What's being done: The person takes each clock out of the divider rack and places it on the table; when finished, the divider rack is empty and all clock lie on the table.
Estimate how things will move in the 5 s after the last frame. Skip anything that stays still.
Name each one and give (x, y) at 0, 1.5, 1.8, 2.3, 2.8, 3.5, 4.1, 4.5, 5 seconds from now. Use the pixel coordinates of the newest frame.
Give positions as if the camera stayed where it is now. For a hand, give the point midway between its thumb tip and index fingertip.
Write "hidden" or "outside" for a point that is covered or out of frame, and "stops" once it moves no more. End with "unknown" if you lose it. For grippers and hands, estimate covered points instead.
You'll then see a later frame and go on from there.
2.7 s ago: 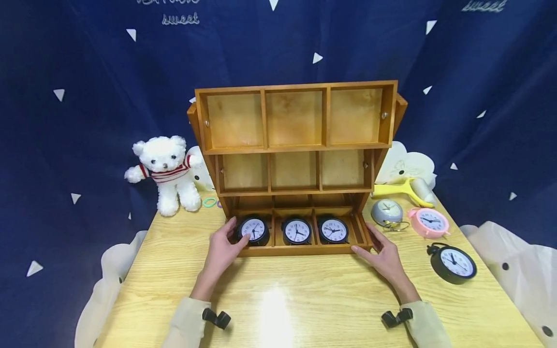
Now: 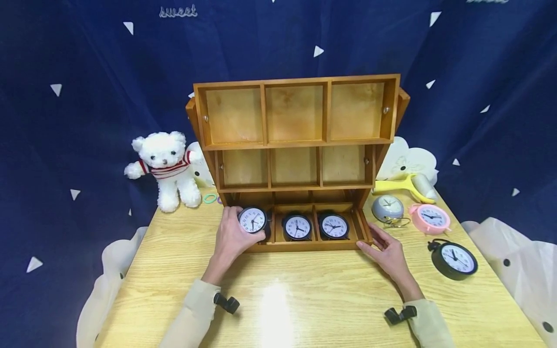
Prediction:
small round black clock: (252, 220) (197, 226) (201, 228) (201, 225) stops
left hand: (255, 222) (200, 227) (203, 229) (201, 224) (197, 223) (224, 221) (273, 226) (286, 226) (297, 223)

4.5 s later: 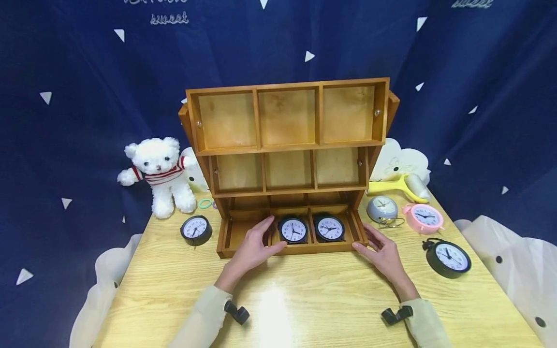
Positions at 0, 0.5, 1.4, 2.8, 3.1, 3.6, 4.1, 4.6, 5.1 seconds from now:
black twin-bell alarm clock: (293, 230) (293, 230) (295, 230) (295, 229) (295, 227) (294, 225) (285, 222) (270, 226) (243, 233)
left hand: (282, 229) (293, 226) (297, 228) (298, 236) (298, 230) (297, 228) (288, 225) (272, 230) (246, 235)

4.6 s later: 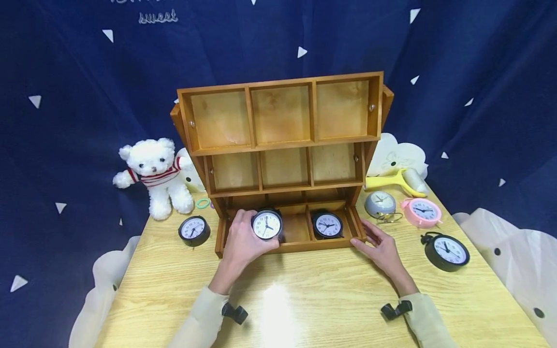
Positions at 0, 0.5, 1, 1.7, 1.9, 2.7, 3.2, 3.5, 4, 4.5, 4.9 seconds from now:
black twin-bell alarm clock: (267, 225) (240, 232) (213, 238) (168, 240) (159, 240) stops
left hand: (269, 228) (244, 235) (215, 240) (171, 241) (161, 241) (156, 241) (158, 241) (156, 240) (159, 229) (195, 227) (227, 228)

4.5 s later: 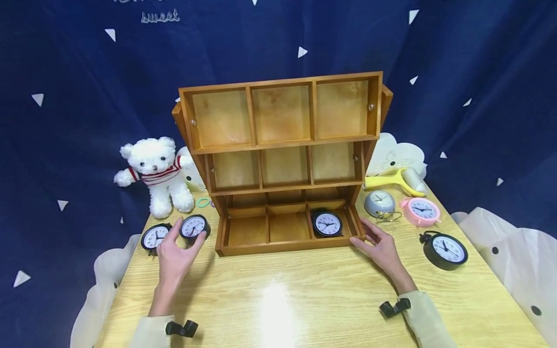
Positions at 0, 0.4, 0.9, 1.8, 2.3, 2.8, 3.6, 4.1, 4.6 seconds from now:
left hand: (195, 225) (227, 226) (275, 234) (319, 223) (328, 222) stops

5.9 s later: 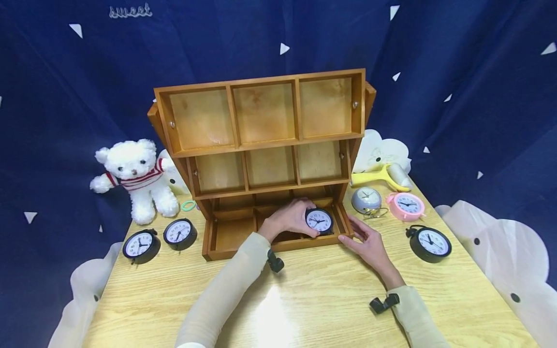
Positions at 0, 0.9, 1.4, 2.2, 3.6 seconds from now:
black twin-bell alarm clock: (319, 220) (313, 215) (294, 220) (262, 229) (178, 266)
left hand: (319, 223) (314, 216) (294, 221) (263, 233) (179, 268)

